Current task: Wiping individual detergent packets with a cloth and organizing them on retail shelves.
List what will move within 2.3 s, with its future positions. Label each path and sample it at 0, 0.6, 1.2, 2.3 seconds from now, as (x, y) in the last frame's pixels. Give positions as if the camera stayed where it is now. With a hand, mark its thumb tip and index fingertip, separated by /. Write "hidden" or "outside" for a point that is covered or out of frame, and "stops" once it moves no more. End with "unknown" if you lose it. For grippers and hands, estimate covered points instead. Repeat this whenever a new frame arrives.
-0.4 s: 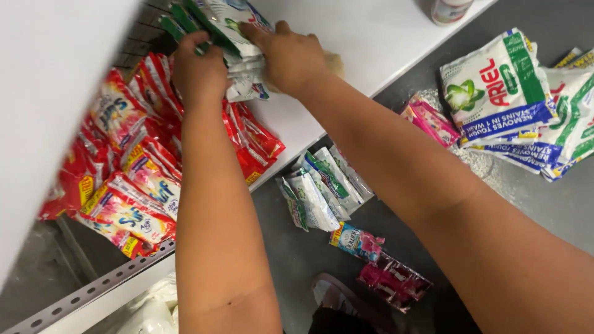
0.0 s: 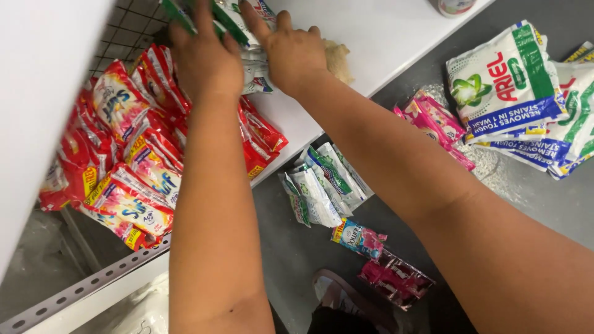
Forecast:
stack of green and white Ariel sachets: (232, 28) (226, 32) (231, 30) (231, 43)
beige wiping cloth: (335, 61) (328, 61) (335, 57) (320, 71)
left hand: (228, 39)/outside (218, 49)/(187, 32) (248, 68)/(227, 21) (238, 79)/(199, 48)
right hand: (278, 62)/(245, 5) (264, 69)/(227, 21) (268, 68)/(237, 12) (258, 66)/(234, 36)

